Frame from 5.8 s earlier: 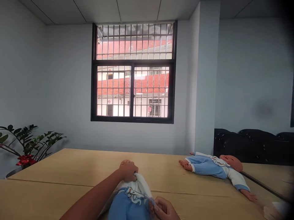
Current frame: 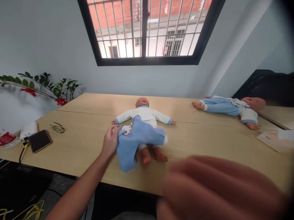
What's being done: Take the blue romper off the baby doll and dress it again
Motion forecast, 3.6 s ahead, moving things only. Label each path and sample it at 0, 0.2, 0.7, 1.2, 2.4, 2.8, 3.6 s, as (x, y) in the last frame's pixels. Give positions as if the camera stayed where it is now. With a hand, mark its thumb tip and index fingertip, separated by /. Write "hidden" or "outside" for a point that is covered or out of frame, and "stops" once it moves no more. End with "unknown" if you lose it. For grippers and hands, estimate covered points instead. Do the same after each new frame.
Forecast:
blue romper with cartoon bib: (137, 138) (135, 137) (145, 137) (157, 161) (151, 153) (152, 154) (154, 162)
left hand: (116, 127)/(117, 126) (119, 132)/(115, 126) (124, 123)/(124, 124) (146, 127)/(146, 123) (138, 119)/(137, 124) (133, 118)/(139, 120) (148, 142)/(150, 127)
right hand: (175, 179)/(178, 187) (151, 132)/(154, 133) (181, 135)/(178, 136) (175, 141)/(170, 136) (171, 125)/(166, 126) (179, 127)/(174, 121) (151, 136)/(150, 133)

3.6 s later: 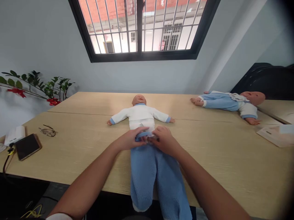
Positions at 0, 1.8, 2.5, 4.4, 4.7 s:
blue romper with cartoon bib: (154, 166) (150, 162) (150, 157) (152, 153) (152, 153)
left hand: (147, 145)/(149, 128) (144, 136)/(144, 139) (142, 155)/(143, 147) (145, 139)/(147, 137) (142, 141)/(149, 142)

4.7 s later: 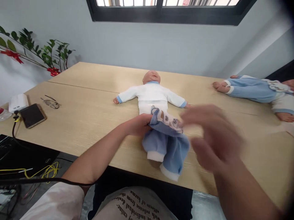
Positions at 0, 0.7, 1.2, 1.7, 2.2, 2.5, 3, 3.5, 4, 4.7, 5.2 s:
blue romper with cartoon bib: (166, 141) (162, 139) (164, 138) (169, 141) (169, 150) (168, 153) (166, 161) (172, 178) (168, 175) (148, 164) (145, 156)
left hand: (155, 126)/(163, 128) (153, 116)/(157, 108) (157, 128)/(158, 125) (157, 145)/(159, 138) (156, 151)/(156, 145) (154, 144)/(154, 139) (153, 151)/(150, 147) (150, 181)/(157, 173) (146, 176)/(144, 171) (129, 141)/(127, 142) (137, 139)/(130, 132)
right hand: (188, 143)/(177, 124) (157, 129)/(159, 128) (165, 130)/(158, 124) (167, 133)/(165, 132) (166, 142)/(166, 143) (163, 143)/(164, 143) (170, 152)/(155, 145) (164, 134)/(154, 143) (141, 130)/(144, 119) (137, 132)/(138, 123) unknown

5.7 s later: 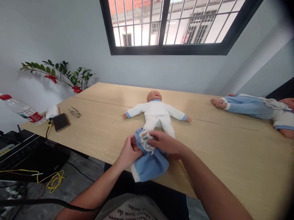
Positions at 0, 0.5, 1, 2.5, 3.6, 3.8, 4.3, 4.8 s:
blue romper with cartoon bib: (149, 157) (151, 135) (155, 129) (160, 134) (161, 132) (162, 135) (163, 135) (167, 143)
left hand: (143, 149)/(138, 137) (132, 142)/(128, 137) (134, 149)/(131, 140) (168, 129)/(172, 126) (167, 122)/(168, 128) (169, 134)/(169, 134) (170, 132)/(170, 134) (163, 146)/(164, 145)
right hand: (147, 139)/(146, 141) (167, 112)/(164, 113) (172, 114)/(168, 114) (170, 123)/(166, 121) (171, 132)/(168, 129) (175, 133)/(167, 132) (169, 136)/(167, 135) (172, 133)/(174, 135)

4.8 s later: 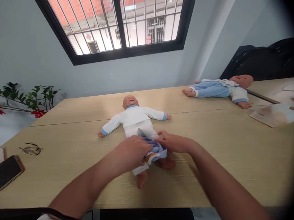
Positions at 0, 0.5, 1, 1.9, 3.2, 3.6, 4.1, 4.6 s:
blue romper with cartoon bib: (151, 153) (147, 158) (148, 164) (142, 157) (146, 142) (146, 141) (144, 130) (144, 134)
left hand: (147, 159)/(147, 158) (145, 179)/(143, 171) (146, 176)/(145, 170) (137, 150)/(130, 162) (145, 149)/(139, 140) (145, 150)/(139, 144) (148, 163)/(141, 149) (154, 162)/(156, 155)
right hand: (154, 139)/(157, 138) (152, 131)/(147, 138) (147, 139)/(146, 118) (143, 139)/(148, 120) (152, 127)/(145, 122) (155, 141)/(147, 124) (151, 112)/(151, 110) (155, 150)/(155, 139)

